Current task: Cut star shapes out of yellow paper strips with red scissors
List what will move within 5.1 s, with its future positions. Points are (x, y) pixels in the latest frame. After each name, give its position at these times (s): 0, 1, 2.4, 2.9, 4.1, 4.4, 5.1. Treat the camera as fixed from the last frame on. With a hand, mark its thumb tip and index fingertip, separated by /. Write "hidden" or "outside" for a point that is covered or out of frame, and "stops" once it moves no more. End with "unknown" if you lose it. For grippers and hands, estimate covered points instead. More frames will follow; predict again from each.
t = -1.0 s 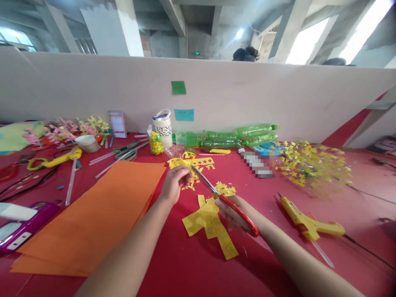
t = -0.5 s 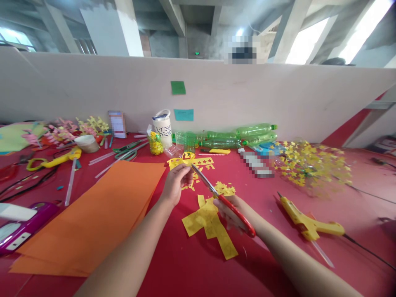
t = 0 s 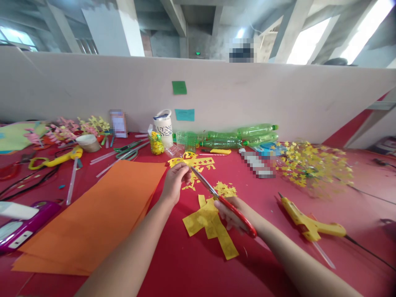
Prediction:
red-handled scissors: (221, 198) (222, 198) (221, 198) (222, 198) (222, 197) (221, 198) (236, 181)
small yellow paper piece: (188, 167) (189, 167) (190, 169) (191, 169) (194, 173) (195, 173) (213, 187)
left hand: (189, 167)/(189, 171) (191, 167)/(192, 173) (190, 169)/(190, 174) (191, 169)/(192, 173) (194, 169)/(196, 172) (193, 169)/(195, 175) (213, 188)/(214, 190)
right hand: (211, 206)/(225, 218) (212, 204)/(225, 217) (212, 203)/(225, 217) (212, 203)/(225, 217) (212, 200)/(224, 217) (212, 204)/(224, 217) (225, 182)/(231, 194)

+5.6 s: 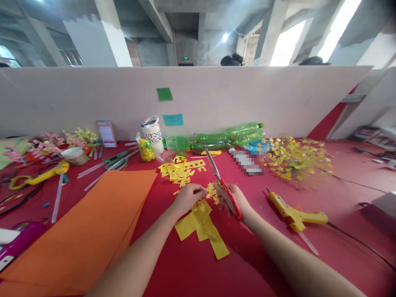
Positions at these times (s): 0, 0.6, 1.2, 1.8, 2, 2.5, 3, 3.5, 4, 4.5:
red-handled scissors: (222, 183) (221, 184) (222, 184) (221, 185) (220, 186) (220, 184) (227, 180) (235, 175) (222, 184) (217, 189)
small yellow paper piece: (205, 192) (192, 182) hidden hidden hidden hidden hidden hidden hidden hidden
long yellow paper strip: (214, 236) (214, 236) (214, 236) (214, 236) (216, 232) (212, 227) (202, 192) (210, 178) (196, 189) (184, 184)
wide yellow paper strip: (191, 223) (191, 223) (191, 223) (179, 228) stops
left hand: (208, 191)/(207, 197) (192, 180)/(190, 179) (205, 209)/(205, 197) (194, 207)/(198, 206) (206, 217)/(204, 208) (207, 211)/(208, 204) (194, 184)/(191, 181) (191, 179)/(187, 182) (207, 192)/(210, 206) (196, 182)/(201, 194)

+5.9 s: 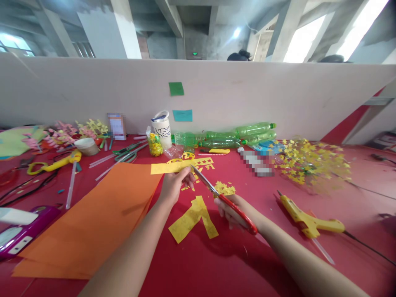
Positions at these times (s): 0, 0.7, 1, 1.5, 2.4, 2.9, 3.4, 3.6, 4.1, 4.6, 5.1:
long yellow paper strip: (173, 167) (172, 165) (172, 166) (174, 181) (178, 185) (180, 186) (179, 186) (177, 184) (173, 170) (171, 167) (170, 175)
left hand: (190, 168)/(192, 177) (189, 169)/(190, 179) (188, 169)/(189, 178) (189, 170)/(194, 185) (194, 170)/(195, 188) (194, 172)/(195, 188) (195, 169)/(196, 187) (193, 170)/(195, 188) (190, 167)/(193, 177) stops

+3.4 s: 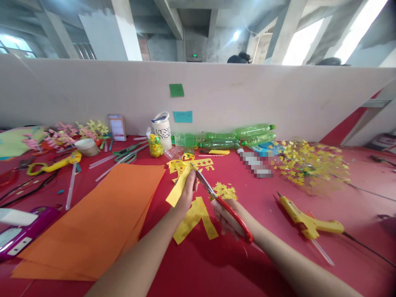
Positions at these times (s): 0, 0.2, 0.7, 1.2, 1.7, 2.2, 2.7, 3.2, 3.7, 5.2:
long yellow paper strip: (179, 186) (177, 185) (173, 171) (172, 168) (170, 176) (171, 178) (171, 167) (178, 154) (180, 154) (181, 155)
left hand: (195, 170)/(196, 188) (193, 171)/(195, 189) (190, 168)/(193, 178) (187, 169)/(189, 178) (188, 167)/(191, 177) (188, 169)/(192, 181) (188, 169)/(189, 175) (186, 167)/(187, 174) (186, 167)/(186, 174) (185, 167)/(183, 176)

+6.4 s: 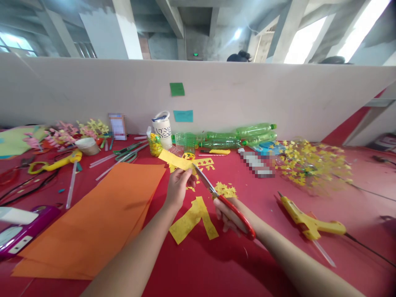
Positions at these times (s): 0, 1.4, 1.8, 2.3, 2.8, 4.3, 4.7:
long yellow paper strip: (176, 161) (188, 154) (188, 154) (190, 154) (197, 154) (201, 160) (196, 153)

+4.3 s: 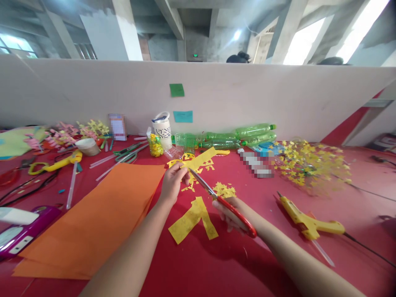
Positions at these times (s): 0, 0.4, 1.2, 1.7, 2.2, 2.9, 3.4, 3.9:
long yellow paper strip: (200, 160) (195, 154) (192, 152) (195, 152) (199, 162) (204, 173) (207, 175) (205, 181)

